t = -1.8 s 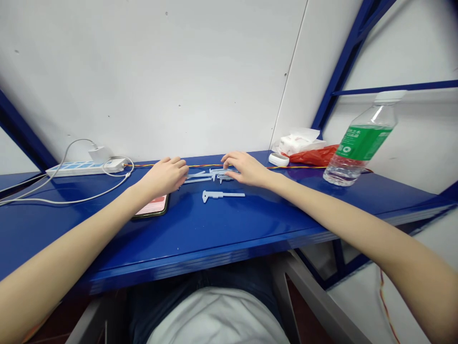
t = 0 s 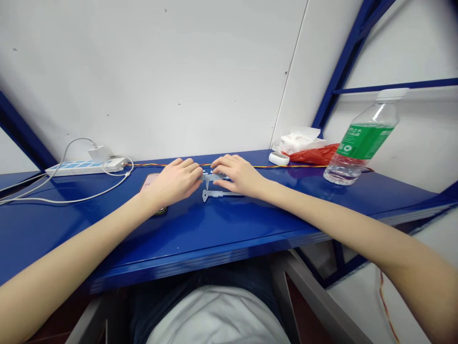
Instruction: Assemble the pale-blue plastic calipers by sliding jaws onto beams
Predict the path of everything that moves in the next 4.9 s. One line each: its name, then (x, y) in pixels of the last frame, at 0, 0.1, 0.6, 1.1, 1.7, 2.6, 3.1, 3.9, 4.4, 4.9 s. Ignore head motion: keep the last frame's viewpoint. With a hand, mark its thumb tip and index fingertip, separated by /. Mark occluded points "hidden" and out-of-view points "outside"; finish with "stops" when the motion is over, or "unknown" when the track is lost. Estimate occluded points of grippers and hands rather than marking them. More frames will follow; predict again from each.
pale-blue caliper beam: (205, 177) (203, 175) (218, 175) (211, 180) (206, 167) (218, 192) (223, 191) stops
pale-blue caliper sliding jaw: (214, 178) (217, 174) (216, 174) (213, 181) (222, 169) (214, 192) stops
left hand: (201, 180)/(197, 178) (198, 179)/(195, 173) (204, 184)/(200, 181) (200, 183)/(199, 185) (185, 172)/(187, 169) (186, 185)/(186, 185) (184, 189)/(184, 188) (187, 180)/(186, 181) stops
right hand: (214, 181)/(213, 176) (216, 178)/(216, 175) (215, 178)/(214, 176) (212, 184)/(210, 181) (219, 173)/(219, 173) (215, 193)/(220, 193) (226, 180)/(227, 177) (223, 180)/(223, 179) stops

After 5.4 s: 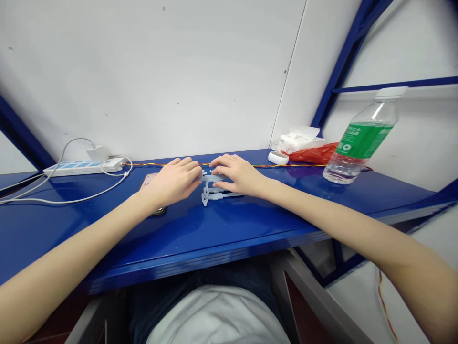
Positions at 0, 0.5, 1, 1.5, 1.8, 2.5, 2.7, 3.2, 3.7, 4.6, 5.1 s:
pale-blue caliper beam: (205, 178) (214, 177) (212, 181) (203, 170) (217, 180) (224, 184) stops
pale-blue caliper sliding jaw: (214, 179) (215, 177) (214, 181) (219, 171) (215, 180) (216, 185) stops
pale-blue caliper beam: (196, 175) (196, 175) (196, 175) (196, 175) (196, 175) (196, 175) (192, 177) (191, 173) (192, 172) (199, 174) (207, 177)
pale-blue caliper sliding jaw: (218, 173) (218, 173) (218, 173) (218, 173) (218, 173) (218, 173) (218, 173) (217, 171) (216, 169) (208, 173) (213, 177)
left hand: (200, 179)/(196, 180) (201, 186)/(197, 186) (200, 183)/(199, 185) (183, 173)/(182, 171) (198, 186)/(198, 188) (179, 179)/(182, 179) (179, 178)/(179, 181) (178, 173)/(177, 174) (178, 173)/(177, 173) (186, 175)/(184, 174) (197, 178)/(195, 177)
right hand: (213, 184)/(213, 179) (216, 178)/(215, 177) (211, 183)/(209, 180) (218, 174)/(219, 173) (215, 183)/(216, 181) (226, 176)/(224, 173) (231, 174)/(231, 174) (230, 169)/(231, 173) (231, 165)/(230, 169) (224, 167)/(222, 171) (213, 180)/(213, 176)

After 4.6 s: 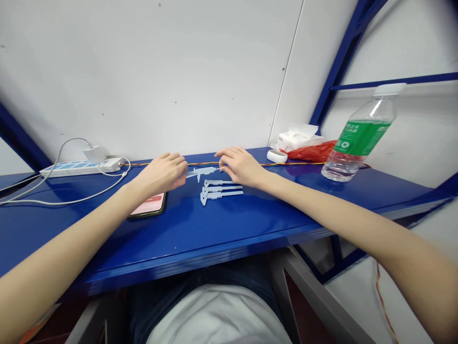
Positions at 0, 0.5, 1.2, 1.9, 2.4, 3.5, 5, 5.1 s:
pale-blue caliper beam: (197, 172) (204, 174) (214, 173) (206, 173) (219, 171) (220, 180) stops
pale-blue caliper sliding jaw: (207, 171) (212, 176) (214, 174) (213, 173) (216, 171) (215, 180) stops
pale-blue caliper beam: (191, 176) hidden hidden hidden hidden (193, 179) (195, 167) (195, 167)
left hand: (184, 174)/(182, 173) (196, 176)/(193, 175) (200, 180)/(198, 178) (184, 176)/(191, 175) (193, 180)/(196, 180) (179, 183)/(178, 184) (181, 169)/(180, 169) (181, 169)/(180, 169)
right hand: (223, 165)/(221, 169) (211, 179)/(211, 174) (211, 177)/(214, 174) (211, 176)/(212, 174) (213, 176)/(217, 174) (218, 175)/(219, 176) (223, 167)/(223, 165) (223, 166)/(223, 165)

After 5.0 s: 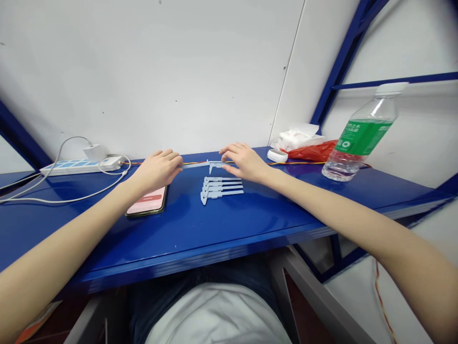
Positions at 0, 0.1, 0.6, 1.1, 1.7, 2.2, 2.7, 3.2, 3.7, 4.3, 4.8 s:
pale-blue caliper beam: (195, 165) (195, 165) (204, 169) (205, 166) (214, 169) (205, 172) (194, 162) (217, 168) (222, 173) (216, 166) (208, 167)
pale-blue caliper sliding jaw: (218, 165) (218, 165) (210, 171) (212, 168) (211, 169) (210, 175) (210, 166) (214, 169) (218, 173) (214, 167) (209, 170)
left hand: (181, 168)/(179, 168) (181, 168)/(179, 168) (193, 171)/(190, 171) (194, 172)/(190, 165) (198, 180)/(193, 179) (196, 176)/(193, 178) (177, 164)/(179, 165) (192, 181)/(192, 184) (190, 184)/(187, 188) (195, 173)/(190, 179) (196, 169)/(189, 177)
right hand: (223, 165)/(223, 164) (223, 165)/(223, 164) (215, 171)/(215, 168) (216, 171)/(215, 168) (214, 173)/(215, 171) (212, 175)/(212, 174) (214, 169)/(215, 168) (215, 174)/(219, 173) (218, 174)/(219, 173) (214, 171)/(215, 168) (212, 172)/(212, 170)

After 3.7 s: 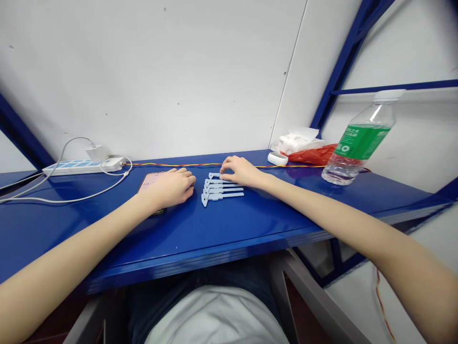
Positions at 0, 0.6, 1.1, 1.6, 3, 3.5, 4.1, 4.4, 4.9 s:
pale-blue caliper beam: (223, 186) (223, 186) (223, 186) (223, 186) (223, 186) (219, 184) (208, 167) (197, 169) (203, 178)
pale-blue caliper sliding jaw: (216, 186) (216, 186) (216, 186) (216, 186) (216, 186) (215, 184) (217, 170) (227, 170) (227, 172)
pale-blue caliper beam: (223, 182) (223, 182) (223, 182) (223, 182) (197, 170) (200, 176) stops
pale-blue caliper sliding jaw: (216, 182) (216, 182) (216, 182) (216, 182) (226, 172) (225, 173) (225, 175) (225, 176) hidden
pale-blue caliper beam: (223, 176) (218, 169) (211, 171) (197, 179) (197, 179) (197, 179) (197, 179) (197, 179) hidden
left hand: (192, 186)/(189, 190) (197, 175)/(193, 181) (198, 172)/(191, 179) (178, 169)/(172, 176) (186, 168)/(181, 178) (190, 174)/(183, 181) (197, 168)/(190, 177) (183, 168)/(177, 178) (199, 180)/(190, 188)
right hand: (220, 177)/(221, 175) (216, 173)/(217, 170) (213, 175)/(214, 172) (224, 175)/(225, 173) (226, 174)/(225, 173) (215, 186)/(218, 186) (218, 174)/(218, 171) (228, 173)/(228, 171) (215, 192)/(217, 192)

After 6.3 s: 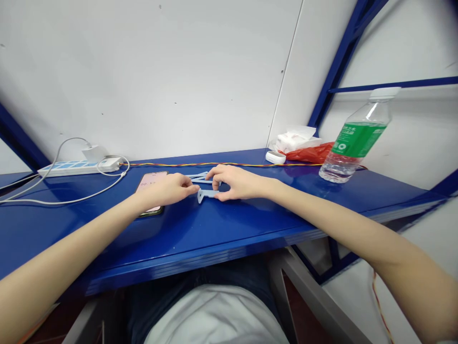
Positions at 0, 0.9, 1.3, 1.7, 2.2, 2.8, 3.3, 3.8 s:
pale-blue caliper beam: (214, 194) (193, 182) (198, 188) (198, 188) (198, 188) (198, 190) (198, 192) (196, 188)
pale-blue caliper sliding jaw: (210, 194) (228, 183) (227, 188) stops
left hand: (199, 187)/(185, 196) (181, 177)/(171, 184) (191, 187)/(187, 186) (191, 189)/(187, 190) (191, 189)/(186, 190) (189, 186)/(185, 192) (188, 189)/(188, 194) (189, 193)/(189, 191)
right hand: (217, 196)/(218, 196) (224, 182)/(228, 181) (232, 173)/(232, 176) (234, 174)/(235, 177) (234, 174)/(234, 176) (231, 176)/(231, 177) (225, 186)/(221, 187) (226, 187)/(224, 188)

